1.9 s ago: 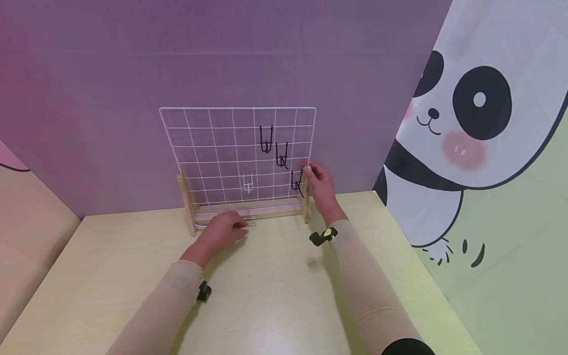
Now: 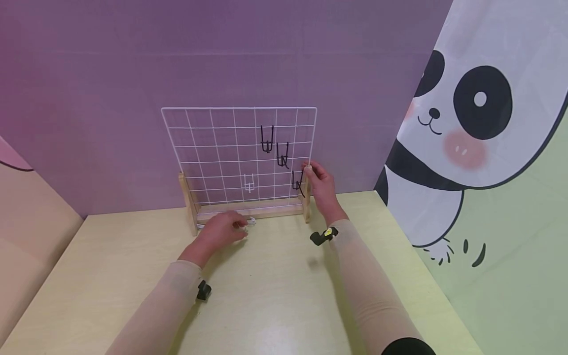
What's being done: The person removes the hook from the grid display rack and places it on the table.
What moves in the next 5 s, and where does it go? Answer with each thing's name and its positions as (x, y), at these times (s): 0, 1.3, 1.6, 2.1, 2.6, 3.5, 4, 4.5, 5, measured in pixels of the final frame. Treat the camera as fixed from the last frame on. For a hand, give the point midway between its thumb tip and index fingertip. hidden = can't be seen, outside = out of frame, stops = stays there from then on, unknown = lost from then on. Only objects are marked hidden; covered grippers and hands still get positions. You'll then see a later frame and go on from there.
white wire hook: (249, 185) (249, 185) (249, 185) (249, 184) (250, 183) (250, 179) (251, 181) (256, 182) (261, 184)
left hand: (241, 228) (245, 193) (246, 193) (246, 192) (244, 188) (242, 180) (243, 181) (246, 182) (250, 184)

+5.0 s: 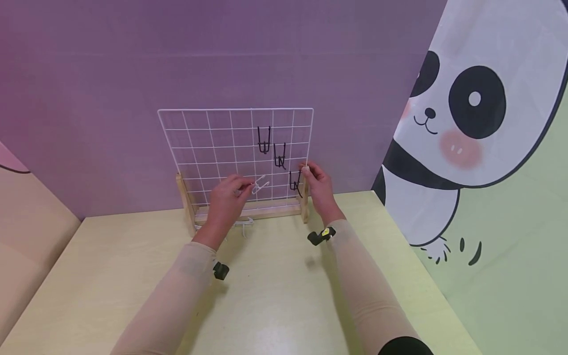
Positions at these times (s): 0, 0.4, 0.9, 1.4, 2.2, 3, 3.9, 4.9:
white wire hook: (258, 185) (261, 189) (263, 196) (266, 205) (268, 214) (267, 220) stops
left hand: (247, 185) (250, 190) (253, 199) (255, 207) (257, 215) (255, 219) (258, 224) (259, 230)

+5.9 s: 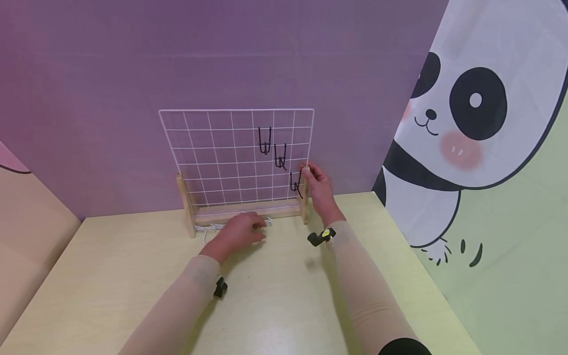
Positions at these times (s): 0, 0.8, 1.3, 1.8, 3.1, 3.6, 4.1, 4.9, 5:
black wire hook: (264, 144) (264, 144) (264, 144) (265, 142) (265, 138) (264, 145) (259, 154) (263, 172) (265, 175)
left hand: (259, 230) (255, 178) (261, 154) (262, 154) (260, 142) (255, 148) (248, 157) (252, 173) (254, 176)

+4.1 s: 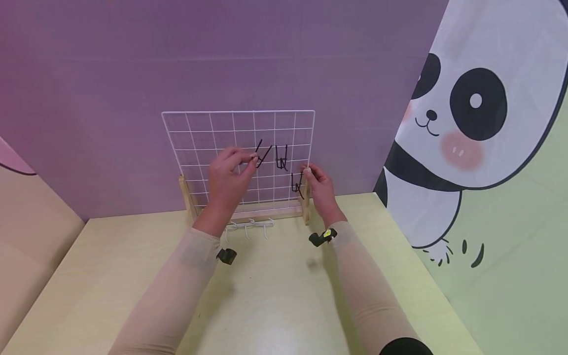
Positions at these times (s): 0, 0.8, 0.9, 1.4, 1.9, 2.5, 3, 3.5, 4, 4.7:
black wire hook: (260, 155) (264, 173) (266, 176) (272, 187) (280, 199) (286, 204) (289, 209) (293, 214) (292, 219) (293, 220)
left hand: (250, 158) (253, 174) (256, 177) (264, 192) (272, 201) (277, 207) (280, 212) (284, 217) (284, 220) (284, 226)

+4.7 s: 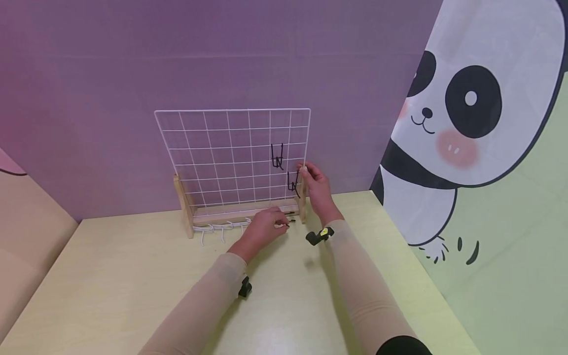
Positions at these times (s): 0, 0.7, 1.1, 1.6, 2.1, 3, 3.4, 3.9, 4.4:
left hand: (280, 225) (282, 229) (283, 232) (282, 234) (282, 233) (276, 225) (270, 211) (269, 194) (273, 171)

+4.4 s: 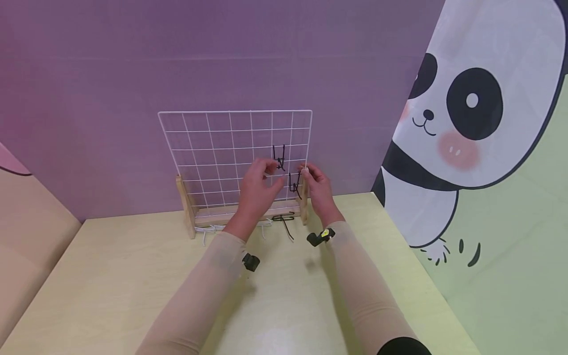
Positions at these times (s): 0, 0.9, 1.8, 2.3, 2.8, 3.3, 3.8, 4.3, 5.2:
black wire hook: (279, 160) (279, 159) (282, 153) (279, 158) (265, 170) (256, 185) (247, 197) (232, 210) (215, 230)
left hand: (274, 172) (278, 171) (278, 158) (273, 163) (257, 176) (246, 190) (234, 202) (217, 215) (201, 237)

